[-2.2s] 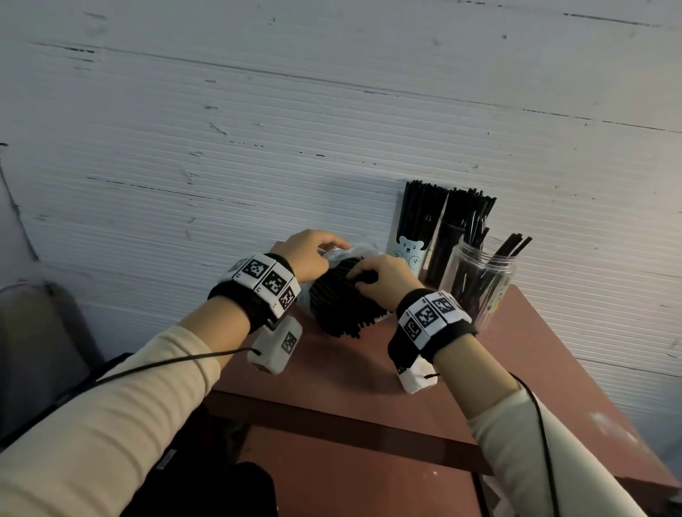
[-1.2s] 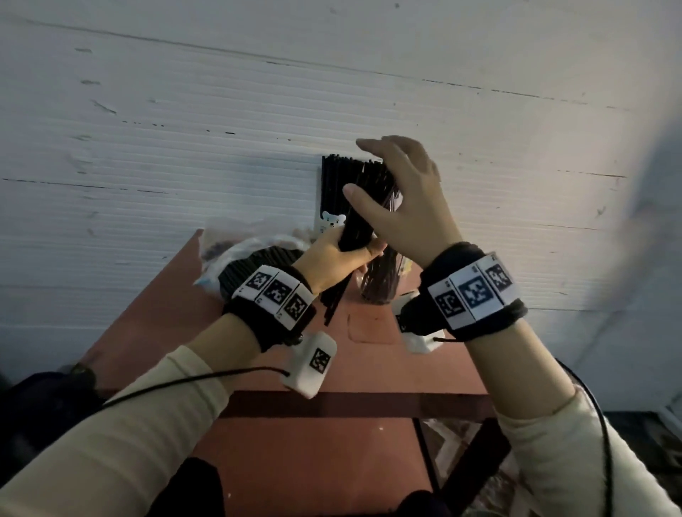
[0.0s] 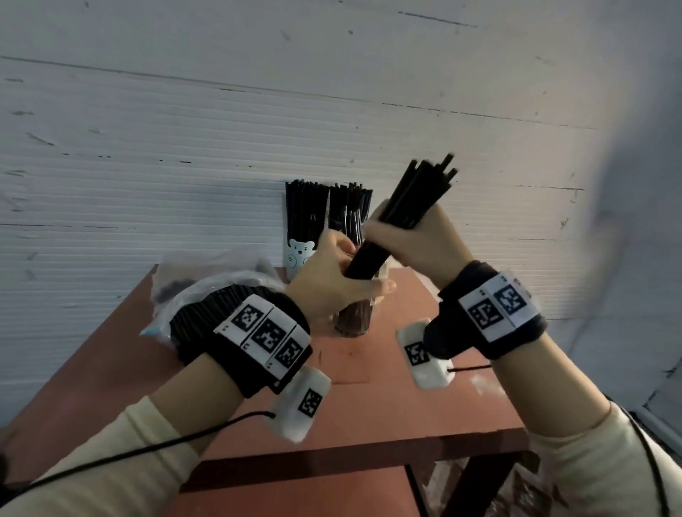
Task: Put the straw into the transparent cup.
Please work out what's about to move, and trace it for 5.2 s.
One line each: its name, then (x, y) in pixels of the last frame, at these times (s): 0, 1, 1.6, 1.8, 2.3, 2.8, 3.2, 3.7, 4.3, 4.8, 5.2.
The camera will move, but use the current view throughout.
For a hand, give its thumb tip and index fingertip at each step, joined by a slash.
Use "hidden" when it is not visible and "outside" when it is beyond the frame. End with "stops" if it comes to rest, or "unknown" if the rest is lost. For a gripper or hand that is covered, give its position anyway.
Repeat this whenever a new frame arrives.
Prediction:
bundle of black straws: (396, 221) (365, 239) hidden hidden hidden hidden hidden hidden hidden hidden hidden
bundle of black straws: hidden hidden hidden hidden hidden hidden (223, 300) (243, 298) (312, 273) (330, 304) (329, 299)
left hand: (394, 282)/(357, 246) (376, 274)/(352, 225) (381, 272)/(349, 223) (351, 280)/(309, 228) (211, 288)/(222, 276) (189, 294)/(226, 271) (188, 290)/(225, 265) (213, 310)/(224, 270) (326, 288)/(315, 288) (369, 314)/(360, 319) (370, 317)/(355, 333)
right hand: (365, 226)/(374, 236) (362, 184)/(377, 189) (366, 198)/(355, 190) (354, 207)/(338, 189) (226, 304)/(236, 317) (209, 324)/(206, 301) (222, 314)/(215, 299) (253, 321)/(240, 311) (317, 263)/(304, 236) (311, 256)/(300, 247) (318, 253)/(310, 238)

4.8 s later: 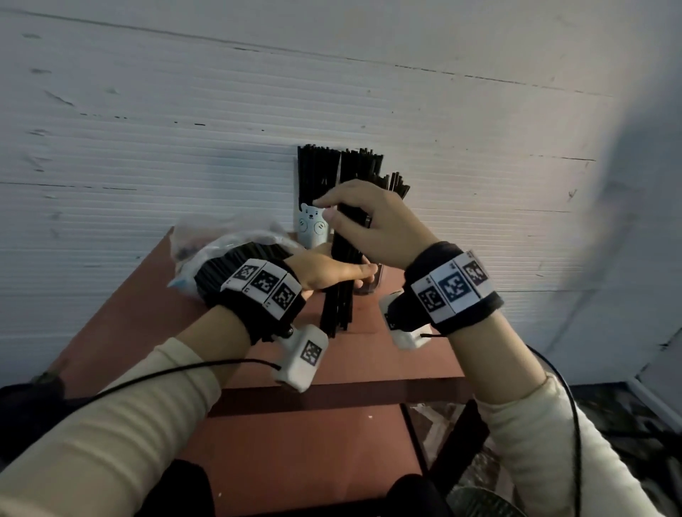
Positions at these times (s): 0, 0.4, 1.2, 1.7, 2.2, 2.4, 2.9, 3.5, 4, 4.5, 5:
bundle of black straws: (342, 261) (341, 257) (419, 166) (413, 137) (399, 143) (388, 172) (378, 190) hidden hidden hidden hidden
left hand: (379, 268)/(370, 275) (380, 271)/(366, 288) (403, 237)/(361, 168) (389, 233)/(370, 193) (392, 233)/(371, 191) (388, 231)/(367, 190) (391, 233)/(370, 192) (393, 229)/(364, 191) (288, 216)/(301, 207) (222, 251)/(247, 242) (219, 237)/(242, 217)
right hand: (328, 210)/(318, 202) (335, 207)/(326, 194) (400, 141)/(406, 145) (409, 103)/(414, 109) (385, 121)/(399, 130) (370, 153)/(388, 163) (387, 153)/(404, 101) (368, 175)/(359, 162) (326, 191)/(322, 194) (232, 268)/(231, 252) (241, 275)/(233, 266)

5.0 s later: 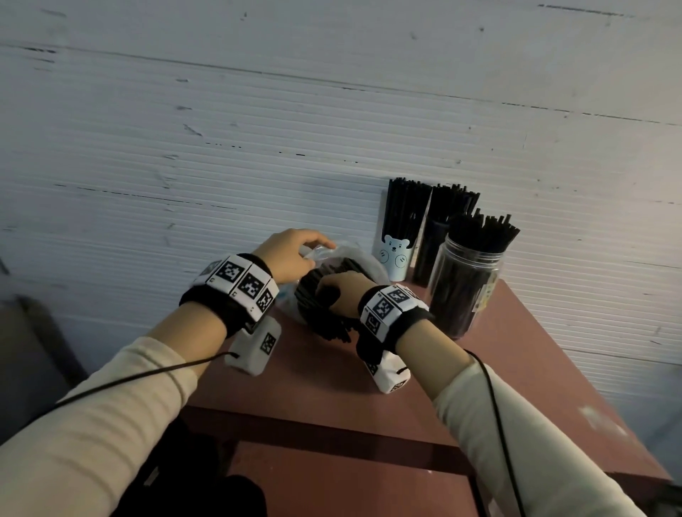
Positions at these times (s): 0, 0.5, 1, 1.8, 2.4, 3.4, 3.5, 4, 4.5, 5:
bundle of black straws: (326, 295) (344, 285) (395, 296) (422, 284) (421, 280) (547, 176) (535, 181) (495, 207) hidden hidden
left hand: (313, 264)/(336, 247) (319, 275)/(342, 252) (393, 319)/(409, 275) (457, 309)/(440, 312) (463, 289)/(444, 305) (482, 278)/(464, 228) (481, 278)/(467, 231) (492, 279)/(467, 229) (482, 278)/(460, 227) (483, 276)/(448, 227)
right hand: (327, 303)/(318, 292) (350, 294)/(331, 279) (418, 318)/(389, 299) (435, 244)/(425, 205) (426, 257)/(459, 186) (548, 143)/(551, 147) (530, 150)/(533, 150) (472, 201)/(475, 195) (478, 209)/(470, 195) (467, 210)/(466, 179)

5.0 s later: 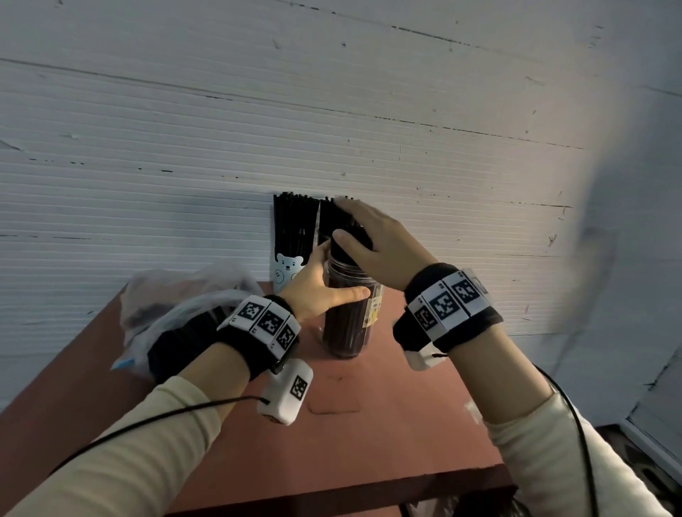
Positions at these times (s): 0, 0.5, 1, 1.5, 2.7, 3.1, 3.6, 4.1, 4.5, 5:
bundle of black straws: hidden hidden hidden (194, 344) (300, 321) (311, 315) (309, 322) (329, 327) (408, 213) (397, 185)
left hand: (367, 290)/(334, 241) (212, 280)/(226, 269) (176, 322)/(211, 306) (178, 314)/(209, 294) (317, 330)/(295, 337) (353, 324)/(340, 332) (353, 326)/(338, 345) (359, 348)/(355, 359) (386, 289)/(334, 217) (365, 293)/(351, 249)
right hand: (338, 226)/(337, 194) (224, 300)/(230, 278) (187, 354)/(192, 321) (199, 362)/(189, 333) (322, 333)/(292, 302) (314, 265)/(296, 238) (297, 284)/(289, 252) (297, 330)/(303, 265) (385, 191)/(396, 199) (377, 174)/(387, 180)

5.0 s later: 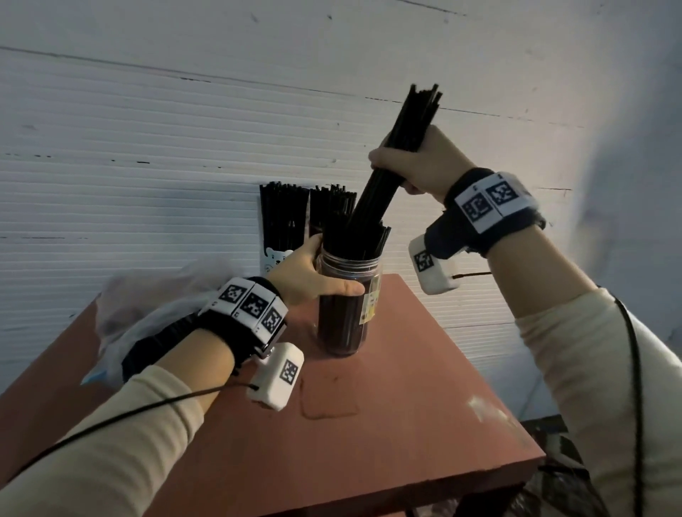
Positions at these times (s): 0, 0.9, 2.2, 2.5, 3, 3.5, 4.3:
bundle of black straws: hidden hidden hidden (197, 335) (200, 330) (213, 325) (307, 320)
left hand: (359, 289)/(343, 241) (362, 288)/(342, 237) (153, 300)/(195, 287) (151, 307)/(192, 287) (153, 317)/(187, 290) (181, 337)/(192, 289) (363, 325)/(341, 328)
right hand: (368, 159)/(380, 166) (341, 231)/(332, 201) (195, 345)/(215, 303) (194, 347)/(190, 319) (201, 344)/(191, 340) (248, 350)/(225, 343) (293, 271)/(275, 241)

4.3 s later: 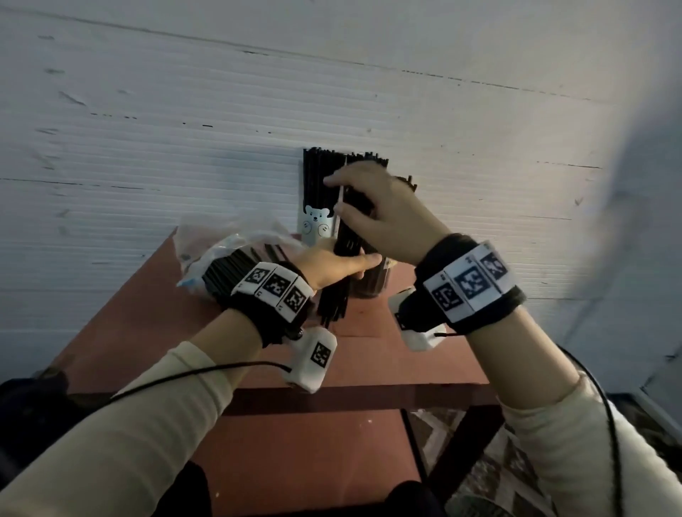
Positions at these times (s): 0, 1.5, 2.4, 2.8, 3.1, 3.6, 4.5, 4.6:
bundle of black straws: (342, 256) (435, 127) (393, 165) (390, 170) hidden hidden hidden hidden
left hand: (388, 259)/(369, 266) (392, 236)/(376, 196) (390, 235)/(371, 196) (392, 237)/(372, 197) (393, 234)/(372, 196) (394, 234)/(373, 195) (394, 238)/(377, 196) (395, 242)/(370, 195)
right hand: (338, 206)/(325, 183) (426, 108)/(431, 113) (373, 157)/(388, 171) (387, 133)/(428, 75) (388, 177)/(384, 162) (380, 182)/(372, 168) (374, 188)/(371, 164) (372, 186)/(370, 160)

